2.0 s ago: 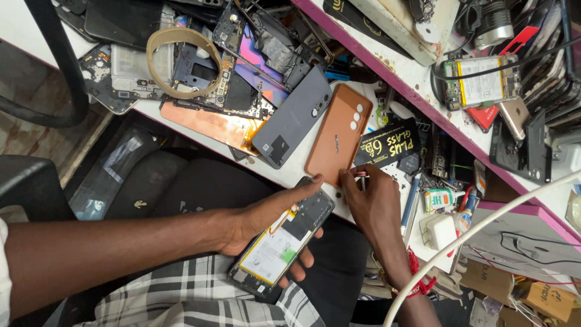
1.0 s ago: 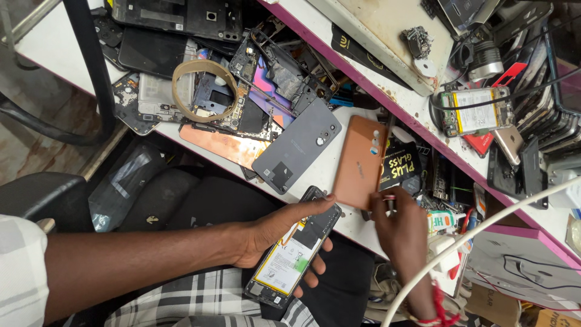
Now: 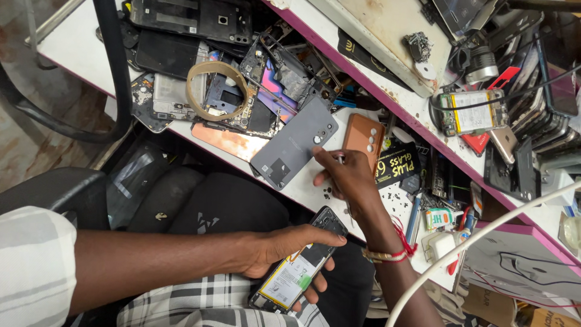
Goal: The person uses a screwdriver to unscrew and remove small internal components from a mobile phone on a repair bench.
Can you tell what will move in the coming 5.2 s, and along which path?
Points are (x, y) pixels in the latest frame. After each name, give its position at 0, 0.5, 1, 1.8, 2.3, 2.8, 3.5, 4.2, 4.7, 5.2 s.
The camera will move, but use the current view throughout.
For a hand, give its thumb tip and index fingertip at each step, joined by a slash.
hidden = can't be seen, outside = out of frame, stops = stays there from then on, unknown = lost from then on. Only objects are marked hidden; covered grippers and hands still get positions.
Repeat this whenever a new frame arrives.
opened phone with exposed battery: (300, 261) (298, 256) (297, 247) (295, 246) (295, 243) (297, 244) (299, 239) (300, 237) (301, 235) (310, 230)
silver precision screwdriver: (345, 186) (411, 213) (400, 177) (375, 184) (434, 169) (456, 68) (439, 49) (397, 217) (396, 220) (398, 208)
gray phone back cover: (294, 144) (368, 163) (361, 168) (333, 153) stops
round magnet covered in screws: (421, 55) (421, 55) (421, 55) (421, 55) (421, 55) (421, 55) (416, 50) (376, 212) (359, 203) (359, 203)
left hand: (339, 240)/(326, 271) (335, 229)/(323, 262) (332, 212)/(323, 248) (329, 210)/(324, 246) (330, 208)/(325, 244) (330, 208)/(325, 245) (330, 207)/(326, 243) (325, 193)/(329, 220) (323, 188)/(329, 220) (332, 187)/(341, 227)
right hand: (319, 153)/(317, 162) (391, 170)/(392, 181) (379, 166)/(380, 177) (358, 175)/(357, 174) (415, 157)/(410, 163) (420, 60)/(454, 49) (403, 61)/(439, 30) (366, 215)/(380, 198) (367, 212)/(383, 208) (410, 192)/(401, 199)

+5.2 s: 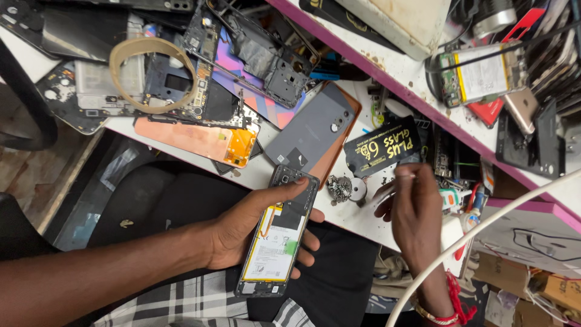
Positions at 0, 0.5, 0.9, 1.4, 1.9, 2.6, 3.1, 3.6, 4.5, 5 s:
opened phone with exposed battery: (278, 232) (280, 226) (279, 227) (282, 229) (281, 231) (281, 233) (282, 233) (279, 228) (289, 225) (285, 222)
silver precision screwdriver: (389, 191) (391, 186) (382, 197) (378, 203) (378, 204) (375, 205) (379, 204) (386, 200) (394, 217) (374, 210)
left hand: (298, 180)/(320, 221) (297, 173)/(317, 208) (293, 172)/(318, 205) (297, 174)/(321, 216) (297, 175)/(324, 203) (298, 178)/(325, 206) (299, 176)/(324, 207) (291, 164)/(330, 201) (313, 178)/(336, 204) (307, 170)/(331, 198)
right hand: (402, 171)/(392, 179) (391, 178)/(415, 172) (373, 190)/(401, 192) (371, 196)/(397, 199) (371, 197)/(398, 200) (368, 200)/(394, 200) (374, 197)/(403, 200) (387, 187)/(409, 189) (395, 203)/(426, 215) (370, 206)/(399, 208)

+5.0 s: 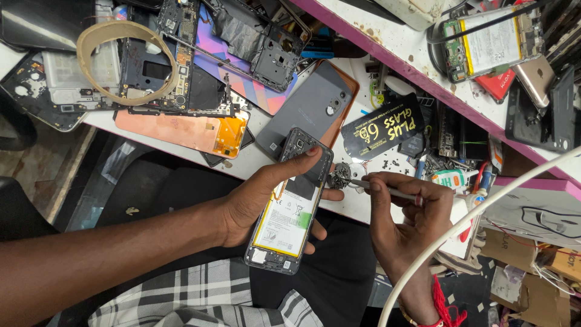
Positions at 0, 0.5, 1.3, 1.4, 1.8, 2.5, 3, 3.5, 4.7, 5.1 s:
opened phone with exposed battery: (289, 202) (288, 200) (305, 214) (306, 214) (306, 227) (303, 230) (299, 232) (293, 229) (288, 211) (286, 209)
silver precision screwdriver: (381, 189) (378, 188) (417, 196) (422, 199) (413, 244) (381, 239) (363, 236) (368, 238) (388, 182) (388, 183)
left hand: (311, 147)/(336, 177) (310, 149)/(333, 173) (309, 142)/(359, 193) (310, 138)/(361, 190) (306, 146)/(362, 206) (310, 156)/(355, 215) (310, 164)/(344, 225) (303, 160)/(337, 215) (285, 140)/(328, 191) (284, 138)/(328, 188)
right hand: (377, 185)/(408, 187) (372, 184)/(400, 185) (430, 187)/(453, 182) (431, 196)/(463, 190) (411, 232)/(465, 256) (373, 233)/(421, 248) (346, 230)/(389, 231) (350, 233)/(368, 231) (382, 177)/(400, 175) (382, 176)/(402, 175)

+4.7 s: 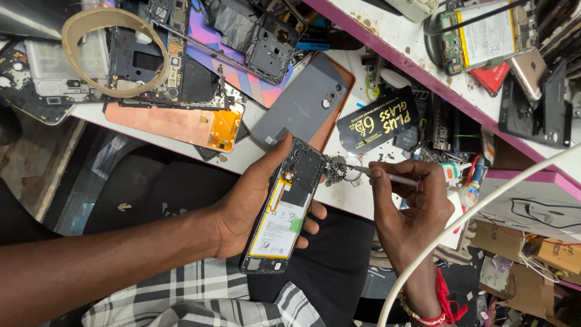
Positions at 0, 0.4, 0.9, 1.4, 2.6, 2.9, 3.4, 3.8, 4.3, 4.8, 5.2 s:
silver precision screwdriver: (385, 176) (385, 177) (380, 178) (379, 177) (375, 173) (385, 172) (391, 176) (392, 174) (390, 171) (396, 171) (395, 172)
left hand: (279, 133)/(323, 185) (278, 131)/(324, 182) (279, 131)/(324, 180) (279, 132)/(324, 181) (279, 131)/(321, 184) (281, 133)/(324, 186) (272, 128)/(316, 175) (273, 129)/(317, 178) (277, 129)/(323, 180) stops
right hand: (379, 171)/(397, 168) (379, 170)/(399, 168) (371, 172)/(389, 168) (369, 171)/(388, 167) (369, 168)/(386, 166) (382, 166)/(400, 165) (391, 169)/(409, 167) (390, 166)/(407, 164) (388, 163)/(406, 159) (394, 162)/(414, 161) (393, 161)/(411, 160)

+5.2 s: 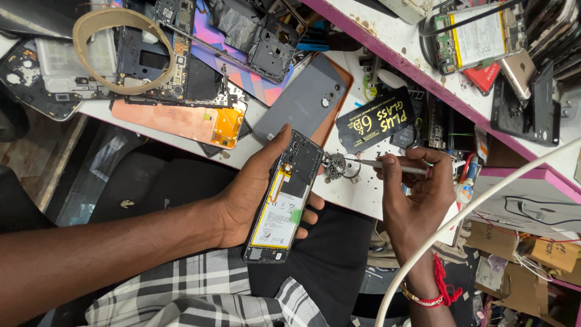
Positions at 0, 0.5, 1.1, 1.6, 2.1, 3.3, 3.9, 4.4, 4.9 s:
opened phone with exposed battery: (283, 198) (284, 198) (292, 187) stops
silver precision screwdriver: (392, 166) (391, 166) (393, 178) (387, 191) (386, 193) (382, 192) (379, 190) (377, 191) (408, 187)
left hand: (282, 126)/(324, 175) (281, 125)/(325, 176) (285, 110)/(339, 148) (284, 108)/(341, 159) (285, 107)/(341, 158) (285, 109)/(342, 161) (286, 111)/(342, 165) (288, 109)/(343, 166) (282, 108)/(342, 163)
right hand: (390, 156)/(407, 154) (388, 156)/(406, 154) (391, 167)/(415, 166) (384, 182)/(411, 181) (381, 185)/(405, 183) (377, 185)/(402, 183) (369, 185)/(397, 179) (362, 185)/(392, 177) (398, 173)/(431, 174)

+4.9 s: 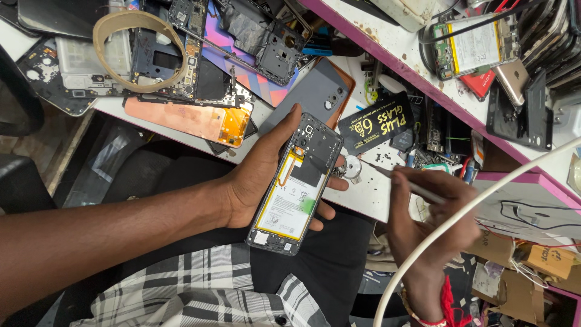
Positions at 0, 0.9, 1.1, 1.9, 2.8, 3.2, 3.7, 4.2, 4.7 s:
opened phone with exposed battery: (294, 184) (304, 205) (305, 207) (304, 209) (306, 209) (303, 200) (294, 146) stops
silver precision screwdriver: (409, 184) (400, 215) (399, 216) (421, 216) (442, 214) (424, 227) (374, 233) (364, 231) (358, 230)
left hand: (289, 106)/(345, 162) (308, 129)/(358, 185) (312, 135)/(357, 193) (308, 132)/(360, 196) (307, 130)/(361, 195) (297, 120)/(356, 179) (267, 63)/(339, 121) (268, 66)/(338, 119) (270, 68)/(336, 120)
right hand: (399, 172)/(431, 173) (392, 203)/(430, 207) (386, 202)/(426, 208) (415, 199)/(451, 213) (444, 201)/(481, 217) (419, 208)/(470, 219) (364, 224)/(400, 224) (350, 221)/(381, 216) (342, 222)/(370, 214)

